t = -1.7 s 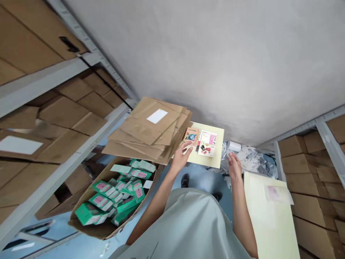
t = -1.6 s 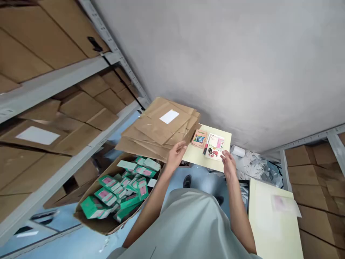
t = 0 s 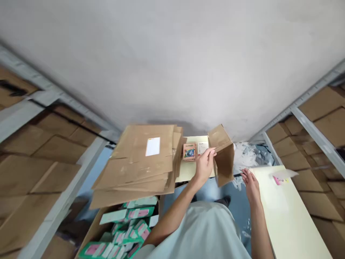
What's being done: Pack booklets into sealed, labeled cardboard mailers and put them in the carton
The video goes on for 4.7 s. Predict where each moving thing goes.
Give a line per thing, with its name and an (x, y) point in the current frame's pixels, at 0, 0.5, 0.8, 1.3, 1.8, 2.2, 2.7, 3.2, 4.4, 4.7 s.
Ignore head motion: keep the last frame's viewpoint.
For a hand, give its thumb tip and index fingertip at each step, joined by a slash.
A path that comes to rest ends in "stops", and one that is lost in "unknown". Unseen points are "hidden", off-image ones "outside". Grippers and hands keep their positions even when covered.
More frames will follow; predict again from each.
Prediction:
small brown cardboard mailer box: (223, 155) (288, 183) (309, 201) (303, 214) (299, 212) (306, 216) (309, 223) (302, 222) (299, 214) (295, 207)
left hand: (213, 151)/(217, 150) (291, 164)/(284, 164) (316, 181)/(306, 180) (300, 191)/(290, 189) (291, 193)/(291, 192) (298, 202)/(298, 199) (303, 216)/(299, 208) (297, 209)/(300, 207) (295, 197)/(297, 196) (292, 181)/(290, 180)
right hand: (246, 170)/(244, 169) (294, 211)/(284, 203) (309, 224)/(305, 223) (319, 245)/(320, 250) (326, 233)/(323, 234) (332, 230)/(323, 232) unknown

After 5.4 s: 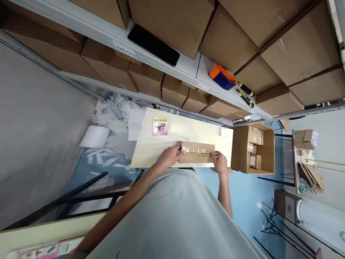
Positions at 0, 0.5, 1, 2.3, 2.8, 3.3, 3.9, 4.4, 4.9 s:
small brown cardboard mailer box: (197, 153) (208, 146) (206, 146) hidden hidden (204, 145) stops
orange and blue tape dispenser: (223, 77) (223, 77) (223, 77) (216, 76) (219, 105) (224, 139) (219, 154) (228, 158) (219, 166)
left hand: (184, 152)/(182, 153) (198, 145)/(195, 145) (196, 145)/(193, 144) (210, 109)/(209, 104) unknown
right hand: (212, 152)/(212, 154) (222, 146)/(221, 147) (220, 147)/(220, 147) (223, 87)/(221, 78) unknown

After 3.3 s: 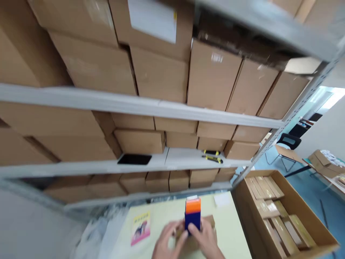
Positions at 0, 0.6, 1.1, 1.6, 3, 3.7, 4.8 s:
orange and blue tape dispenser: (192, 214) (192, 240) (196, 242) outside (201, 231) (198, 231) (208, 229)
left hand: (185, 232)/(183, 223) (173, 247)/(173, 234) (179, 249)/(180, 246) outside (172, 242)/(172, 244) (182, 238)/(180, 242) (187, 231)/(188, 231)
right hand: (189, 223)/(185, 221) (193, 257)/(192, 255) (200, 255)/(199, 258) outside (197, 238)/(210, 235) (193, 238)/(207, 235) (203, 240)/(212, 236)

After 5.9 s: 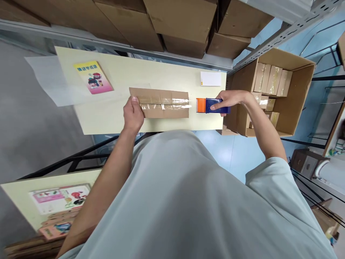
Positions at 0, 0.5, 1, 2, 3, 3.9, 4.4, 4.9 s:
small brown cardboard mailer box: (160, 104) (160, 104) (148, 107) (93, 120) (148, 102) (151, 102) (149, 86) (155, 101)
orange and blue tape dispenser: (212, 106) (208, 108) (212, 111) hidden outside stops
right hand: (208, 111)/(218, 113) (201, 114)/(210, 115) (205, 114)/(213, 116) unknown

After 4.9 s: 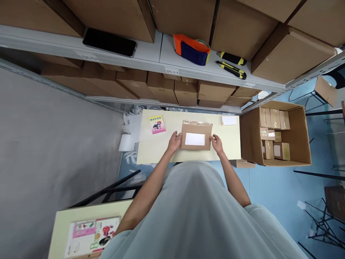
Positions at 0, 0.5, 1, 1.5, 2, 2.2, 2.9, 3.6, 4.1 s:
translucent white wrapping sheet: (141, 127) (141, 127) (141, 127) (141, 127) (141, 127) (141, 127) (152, 124) (157, 126) (152, 124)
small brown cardboard mailer box: (196, 136) (197, 128) (196, 134) stops
left hand: (181, 134)/(178, 132) (175, 132)/(176, 129) (171, 137)/(176, 137) (186, 168)/(185, 170) (167, 157)/(170, 161) (145, 143)/(145, 142) (152, 126)/(155, 127) (151, 125)/(150, 126) (144, 129)/(150, 129)
right hand: (210, 136)/(211, 135) (216, 136)/(216, 133) (221, 140)/(215, 141) (187, 168)/(189, 172) (176, 165)/(177, 168) (159, 150)/(160, 147) (166, 125)/(165, 126) (162, 127)/(164, 126) (160, 129)/(165, 128)

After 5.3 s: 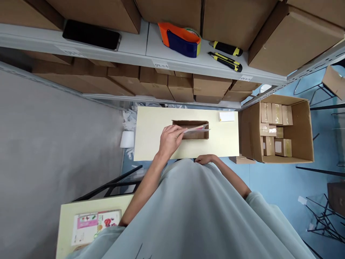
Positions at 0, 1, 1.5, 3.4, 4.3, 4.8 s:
right hand: (198, 165)/(196, 168) (196, 135)/(194, 128) (203, 130)/(200, 131) unknown

